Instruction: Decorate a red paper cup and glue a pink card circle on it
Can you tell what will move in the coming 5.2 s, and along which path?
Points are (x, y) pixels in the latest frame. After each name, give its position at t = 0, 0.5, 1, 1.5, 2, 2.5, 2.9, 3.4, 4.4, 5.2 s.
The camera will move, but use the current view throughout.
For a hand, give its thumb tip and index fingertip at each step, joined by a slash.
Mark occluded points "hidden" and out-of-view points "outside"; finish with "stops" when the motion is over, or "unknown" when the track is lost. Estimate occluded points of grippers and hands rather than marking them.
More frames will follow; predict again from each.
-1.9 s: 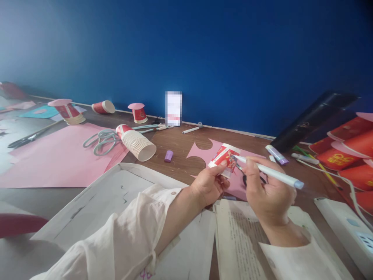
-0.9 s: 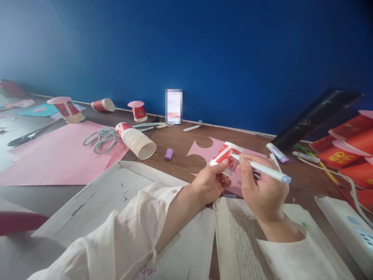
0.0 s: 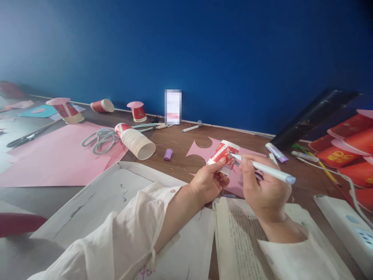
red paper cup with drawings: (224, 156) (227, 158) (226, 158) (226, 158) (225, 158) (225, 157) (226, 158) (226, 158) (227, 157) (231, 163)
white marker with light blue end: (263, 168) (264, 168) (262, 167) (264, 167) (264, 167) (270, 167) (267, 167) (265, 168) (278, 164) (256, 159)
left hand: (227, 159)/(226, 158) (231, 159)/(230, 159) (231, 159)/(230, 160) (230, 159)/(228, 159) (229, 159)/(227, 159) (229, 158)/(227, 159) (231, 160)/(230, 160) (231, 160)/(229, 159) (228, 159)/(228, 160) (240, 164)/(236, 166)
right hand: (244, 161)/(242, 157) (242, 161)/(240, 155) (244, 160)/(240, 156) (244, 160)/(241, 156) (247, 160)/(244, 156) (250, 160)/(245, 156) (249, 159)/(247, 153) (247, 160)/(244, 157) (265, 154)/(265, 147) (247, 152)/(245, 148)

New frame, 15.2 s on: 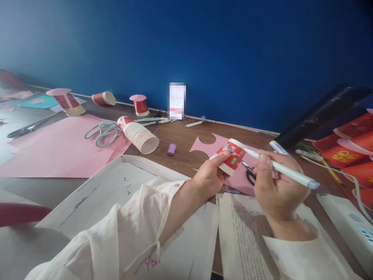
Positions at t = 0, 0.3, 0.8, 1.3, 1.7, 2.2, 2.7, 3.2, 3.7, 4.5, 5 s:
white marker with light blue end: (281, 168) (279, 167) (276, 167) (273, 167) (272, 168) (271, 168) (277, 167) (271, 166) stops
right hand: (261, 158)/(257, 154) (260, 158)/(256, 155) (257, 157)/(254, 156) (254, 157)/(251, 157) (253, 158)/(249, 157) (252, 158)/(249, 158) (258, 157)/(254, 155) (254, 156)/(249, 155) (251, 156)/(249, 155) (252, 157)/(249, 156) (253, 158)/(251, 157)

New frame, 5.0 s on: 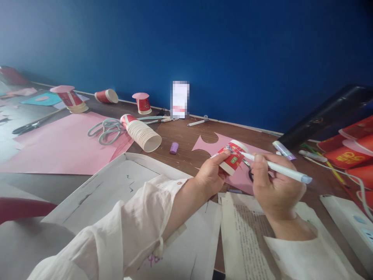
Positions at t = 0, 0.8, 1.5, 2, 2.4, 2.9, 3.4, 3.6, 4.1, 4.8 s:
red paper cup with drawings: (232, 157) (232, 157) (232, 155) (234, 154) (239, 153) (249, 151) (240, 143) (233, 142) (238, 142) (238, 142)
white marker with light blue end: (276, 166) (278, 167) (279, 167) (269, 159) (261, 159) (268, 159) (280, 157) (299, 162) (271, 169) (265, 166)
left hand: (230, 151)/(233, 152) (231, 150)/(233, 151) (231, 149)/(233, 150) (230, 152)/(238, 149) (236, 165)/(245, 153) (260, 167)/(257, 164) (245, 156)/(244, 159) (234, 154)/(237, 156) (241, 153)/(240, 157) (245, 154)/(244, 158)
right hand: (258, 158)/(255, 157) (258, 157)/(255, 158) (261, 158)/(256, 156) (261, 150)/(258, 145) (248, 151)/(245, 144) (251, 149)/(248, 145) (269, 149)/(275, 143) (282, 156)/(283, 144) (252, 161)/(250, 155) (251, 161)/(247, 155)

